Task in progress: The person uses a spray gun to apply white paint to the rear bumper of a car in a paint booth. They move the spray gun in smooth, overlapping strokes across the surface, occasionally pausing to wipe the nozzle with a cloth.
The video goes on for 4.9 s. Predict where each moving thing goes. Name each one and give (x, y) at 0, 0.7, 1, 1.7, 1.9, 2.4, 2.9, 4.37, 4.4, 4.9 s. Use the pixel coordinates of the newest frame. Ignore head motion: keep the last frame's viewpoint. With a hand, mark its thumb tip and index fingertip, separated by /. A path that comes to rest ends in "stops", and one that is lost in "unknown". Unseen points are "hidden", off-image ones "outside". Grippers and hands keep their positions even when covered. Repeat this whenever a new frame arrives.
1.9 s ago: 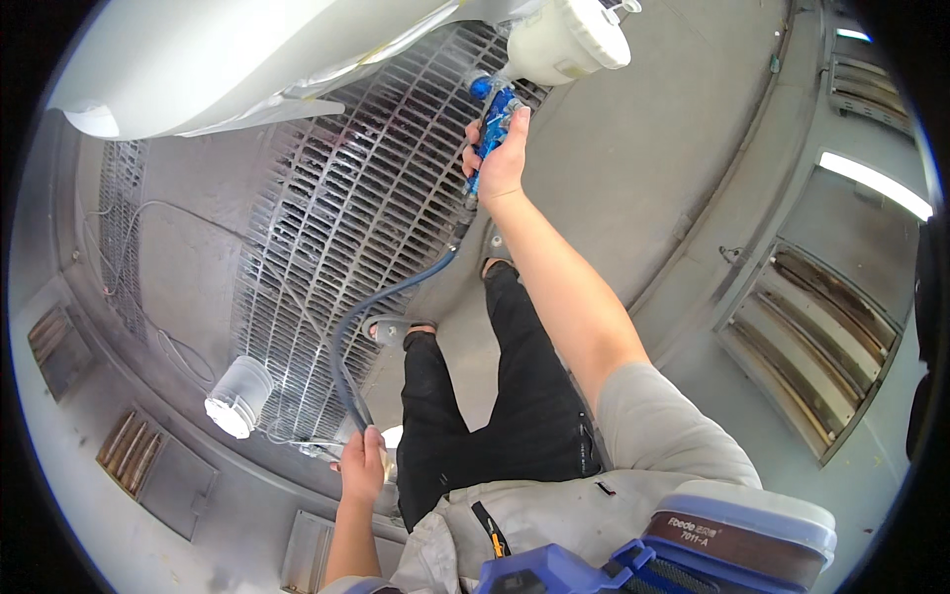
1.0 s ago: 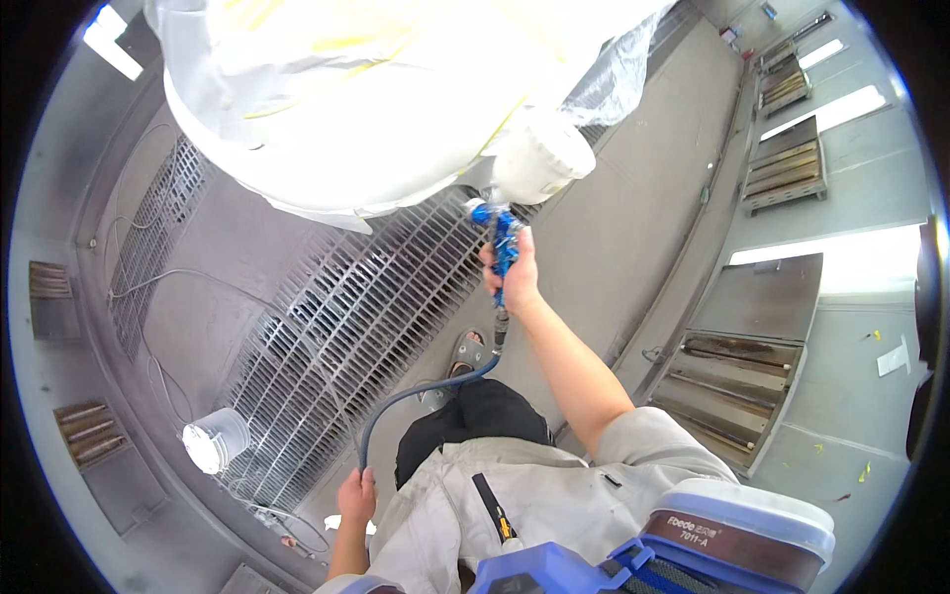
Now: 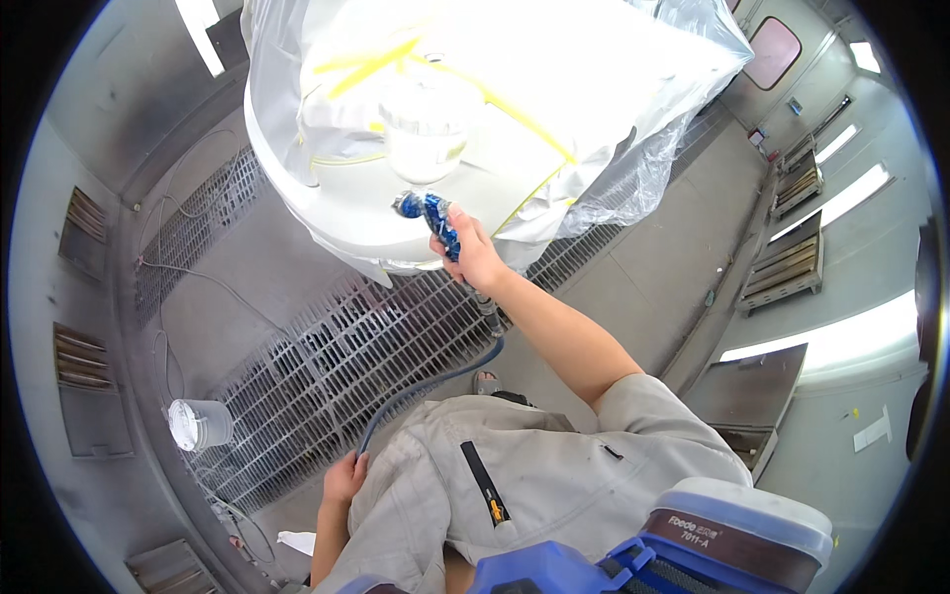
blue spray gun with white cup: (433, 205) (568, 125) (622, 134) (618, 170) (630, 185) (592, 205) (579, 221) (532, 254) (540, 249) (486, 284)
blue-gray air hose: (419, 386) (539, 321) (520, 300) (530, 315) (510, 311) (513, 337) (463, 330) (457, 367) (456, 364) (380, 373)
beige wiping cloth: hidden hidden hidden hidden hidden hidden (391, 453) hidden hidden (350, 471)
left hand: (364, 455)/(358, 466) (438, 410)/(424, 422) (435, 403)/(425, 418) (427, 412)/(413, 425) (424, 414)/(413, 428) (404, 423)/(391, 431) (380, 417)/(386, 436) (379, 447)/(380, 460) (382, 447)/(380, 459) (335, 443)/(343, 456)
right hand: (455, 203)/(440, 239) (597, 114)/(567, 152) (644, 136)/(607, 150) (643, 171)/(610, 183) (648, 188)/(618, 192) (619, 205)/(581, 225) (605, 226)/(560, 242) (561, 250)/(521, 276) (568, 247)/(527, 274) (516, 289)/(469, 311)

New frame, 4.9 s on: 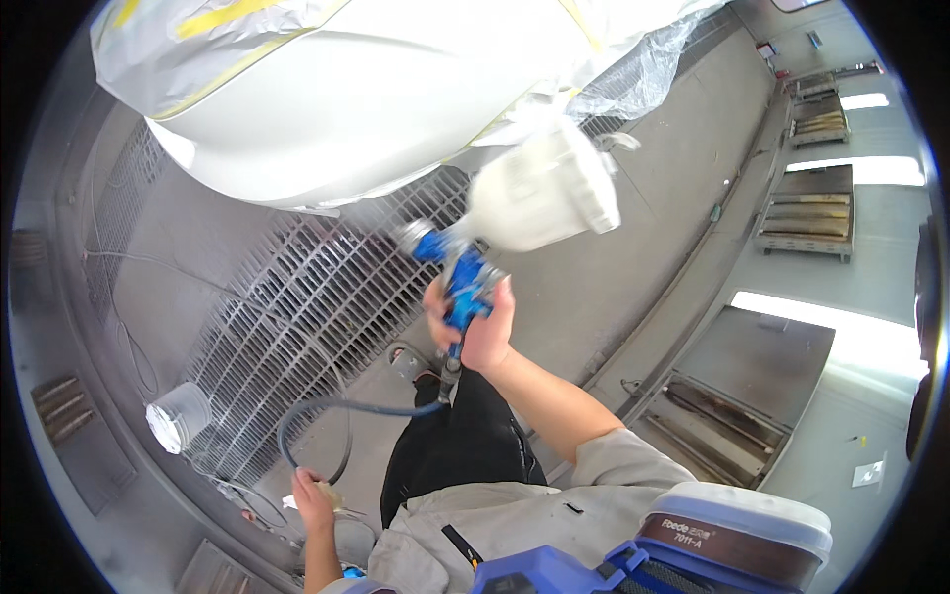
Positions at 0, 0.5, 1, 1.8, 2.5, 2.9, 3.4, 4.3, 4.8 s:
blue spray gun with white cup: (466, 260) (532, 211) (522, 205) (512, 205) (442, 233) (488, 251) (551, 222) (714, 214) (721, 230)
blue-gray air hose: (330, 401) (364, 350) (387, 352) (373, 332) (364, 366) (370, 363) (440, 360) (687, 321) (687, 393)
beige wiping cloth: (330, 495) hidden hidden hidden hidden (362, 470) (386, 484) (489, 388) (608, 380)
left hand: (304, 468)/(317, 476) (354, 461)/(357, 474) (363, 459)/(359, 470) (376, 447)/(375, 459) (361, 461)/(362, 471) (350, 445)/(358, 459) (388, 456)/(388, 461) (480, 353)/(480, 337) (630, 330)/(628, 327)
right hand: (518, 271)/(441, 305) (555, 225)/(505, 229) (544, 212)/(497, 220) (528, 215)/(486, 217) (462, 237)/(426, 253) (513, 259)/(469, 271) (575, 228)/(533, 245) (733, 233)/(693, 217) (748, 251)/(686, 238)

